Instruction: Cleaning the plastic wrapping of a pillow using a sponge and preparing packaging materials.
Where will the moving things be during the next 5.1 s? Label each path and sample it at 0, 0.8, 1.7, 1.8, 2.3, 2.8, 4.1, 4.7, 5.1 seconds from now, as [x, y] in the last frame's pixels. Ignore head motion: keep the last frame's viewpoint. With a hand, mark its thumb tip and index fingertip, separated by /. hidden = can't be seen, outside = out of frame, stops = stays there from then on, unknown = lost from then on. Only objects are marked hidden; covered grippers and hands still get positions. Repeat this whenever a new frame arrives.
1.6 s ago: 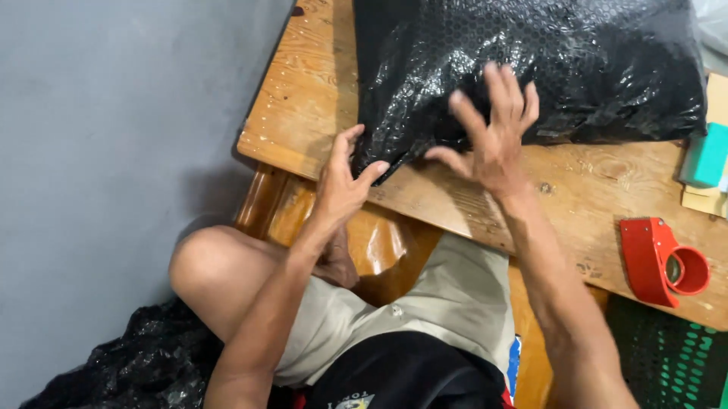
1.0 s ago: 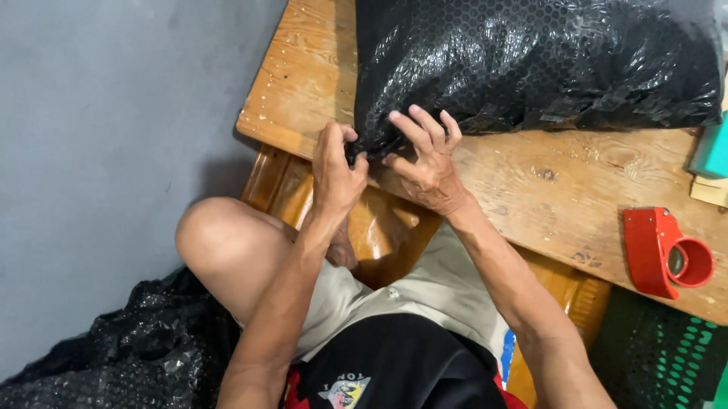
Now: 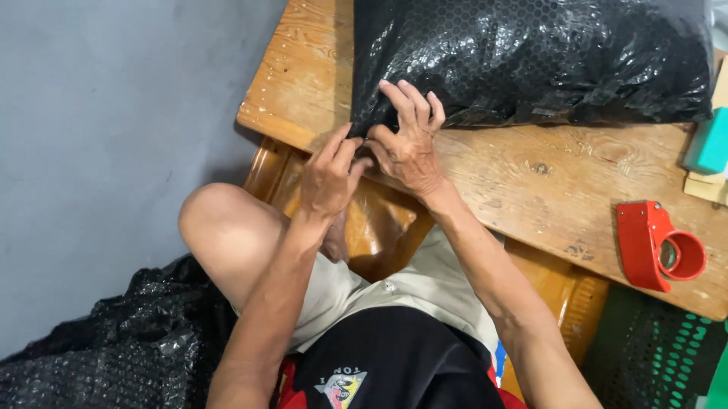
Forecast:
black plastic-wrapped pillow: [526, 52] [533, 68] [545, 73] stops
red tape dispenser: [655, 245] [645, 245] [509, 257] [494, 257] [475, 261] [467, 262] [473, 268] [509, 244] [624, 226]
left hand: [368, 161]/[359, 144] [353, 148]/[344, 124] [457, 185]/[504, 210] [454, 183]/[503, 210] [485, 219]/[487, 217] [476, 208]/[479, 210] [498, 244]/[512, 236] [519, 307]/[547, 308] [496, 222]/[511, 216]
right hand: [358, 136]/[374, 132] [603, 241]/[664, 235] [496, 274]/[502, 263] [481, 271]/[486, 264] [461, 281]/[468, 273] [446, 290]/[464, 280] [451, 289]/[466, 275] [490, 272]/[496, 255] [588, 227]/[626, 236]

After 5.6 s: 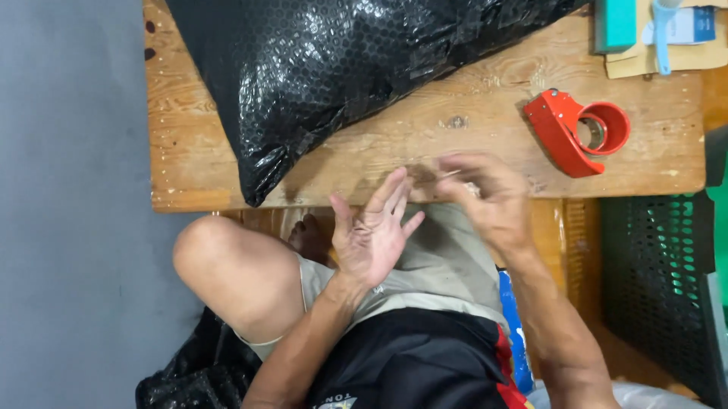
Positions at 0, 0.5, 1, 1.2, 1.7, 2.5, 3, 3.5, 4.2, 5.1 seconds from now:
black plastic-wrapped pillow: [347, 51] [347, 51] [347, 51] [322, 37] [305, 39] [308, 36] [309, 36] [301, 36] [302, 30] [300, 27]
clear tape strip: [421, 182] [371, 212] [313, 203] [288, 203] [267, 201] [267, 201] [269, 198] [256, 195] [254, 189] [250, 186]
left hand: [326, 197]/[398, 164] [366, 238]/[365, 182] [241, 191]/[219, 189] [244, 183]/[230, 179] [248, 195]/[254, 184] [254, 191]/[252, 189] [259, 188]/[254, 191] [253, 190]/[254, 185] [260, 187]/[249, 183] [255, 188]/[248, 187]
right hand: [436, 188]/[446, 155] [380, 203]/[389, 180] [322, 193]/[320, 168] [301, 194]/[287, 166] [278, 188]/[255, 172] [272, 191]/[257, 176] [278, 190]/[265, 177] [258, 190]/[241, 189] [258, 187]/[243, 187] [244, 186]/[242, 174]

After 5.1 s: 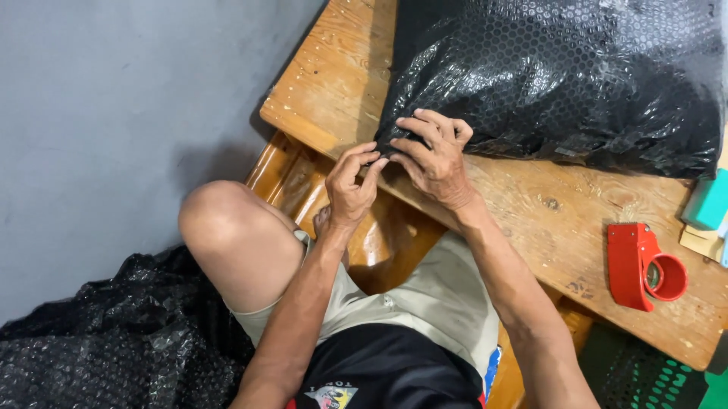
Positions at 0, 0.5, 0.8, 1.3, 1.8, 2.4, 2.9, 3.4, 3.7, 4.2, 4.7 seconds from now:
black plastic-wrapped pillow: [555, 77] [554, 76] [557, 81] [561, 98] [554, 111] [560, 115] [555, 116] [559, 116] [558, 112] [568, 113] [584, 109]
left hand: [383, 159]/[379, 155] [380, 150]/[371, 156] [385, 143]/[373, 145] [388, 146]/[379, 149] [388, 145]/[376, 142] [414, 170]/[408, 152] [408, 163]/[400, 151] [394, 165]/[392, 161] [392, 163]/[393, 157] [429, 163]/[427, 146] [487, 158]/[497, 154]
right hand: [388, 153]/[390, 142] [399, 129]/[402, 129] [402, 171]/[406, 177] [412, 149]/[401, 164] [383, 179]/[394, 169] [406, 187]/[411, 180] [402, 190]/[408, 184] [397, 154]/[408, 159] [391, 163]/[401, 163] [482, 198]/[489, 189] [648, 270]/[673, 274]

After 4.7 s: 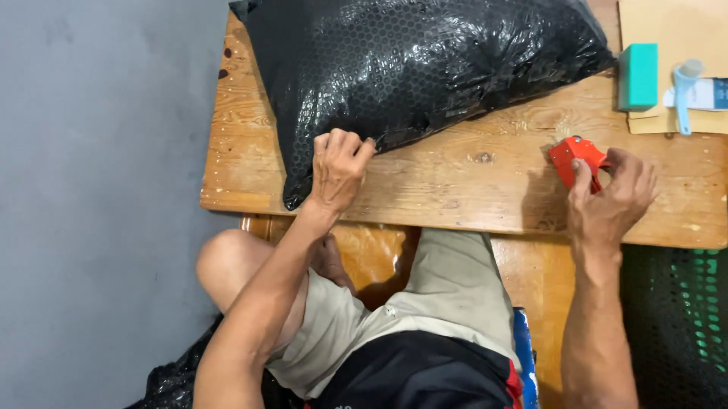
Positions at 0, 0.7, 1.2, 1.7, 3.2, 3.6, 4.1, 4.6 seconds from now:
black plastic-wrapped pillow: [409, 62] [398, 77] stops
red tape dispenser: [580, 162] [562, 181] [458, 236] [456, 243] [438, 251] [441, 251] [442, 250] [460, 257]
left hand: [366, 149]/[371, 141] [344, 130]/[336, 120] [395, 158]/[433, 165] [445, 195]/[432, 172] [438, 195]/[427, 169] [443, 201]/[433, 168] [436, 194]/[424, 165] [464, 239]/[489, 217]
right hand: [585, 161]/[608, 153] [544, 195]/[578, 194] [451, 249]/[456, 240] [429, 270]/[449, 254] [420, 277]/[439, 264] [418, 274]/[432, 265] [421, 275]/[437, 263] [440, 267]/[448, 260]

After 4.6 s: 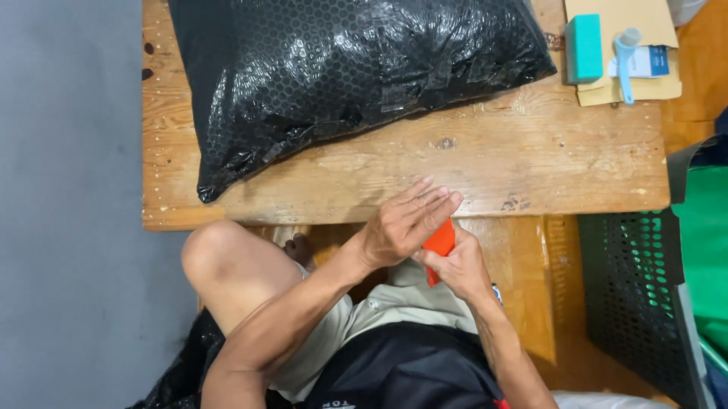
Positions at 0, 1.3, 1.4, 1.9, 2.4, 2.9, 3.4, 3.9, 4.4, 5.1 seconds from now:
black plastic-wrapped pillow: [347, 62] [347, 62] [347, 62] [347, 62] [342, 59] [337, 59] [333, 58] [333, 57] [332, 59] [337, 55]
red tape dispenser: [439, 242] [562, 157] stops
clear tape strip: hidden [434, 199] [411, 193] [407, 194] [308, 156] [296, 144] [296, 132] [293, 128] hidden hidden
left hand: [438, 224]/[461, 199] [334, 206]/[380, 133] [362, 234]/[373, 137] [320, 147]/[283, 115] [300, 138]/[292, 144] [291, 135]/[292, 139] [301, 135]/[291, 132] [295, 127]/[268, 122] [279, 124]/[271, 120] [286, 125]/[271, 116]
right hand: [420, 254]/[428, 246] [423, 183]/[441, 158] [422, 187]/[443, 155] [408, 184]/[440, 146] [330, 158]/[322, 108] [306, 141]/[294, 98] [289, 134]/[291, 98] [295, 122]/[308, 77] [269, 130]/[302, 75] [280, 125]/[304, 72]

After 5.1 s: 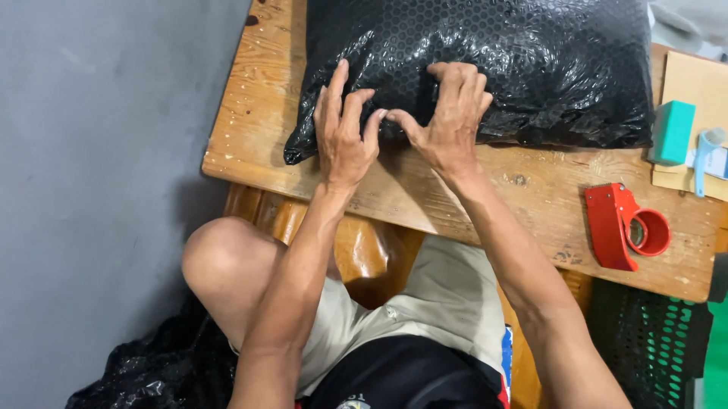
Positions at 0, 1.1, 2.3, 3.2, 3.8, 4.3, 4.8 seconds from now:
black plastic-wrapped pillow: [475, 64] [474, 57] [475, 48] outside [502, 106] [517, 116] [491, 128]
red tape dispenser: [622, 226] [622, 226] [635, 208] [688, 244] stops
left hand: [381, 110]/[373, 96] [383, 132]/[373, 91] [356, 93]/[329, 42] outside [376, 72]/[359, 19] [461, 98]/[436, 15] [449, 39]/outside
right hand: [383, 108]/[430, 67] [410, 119]/[421, 82] [629, 222]/[645, 223] outside/[723, 1] [627, 158]/[658, 132] [563, 136]/[610, 99] [612, 61]/[631, 41]

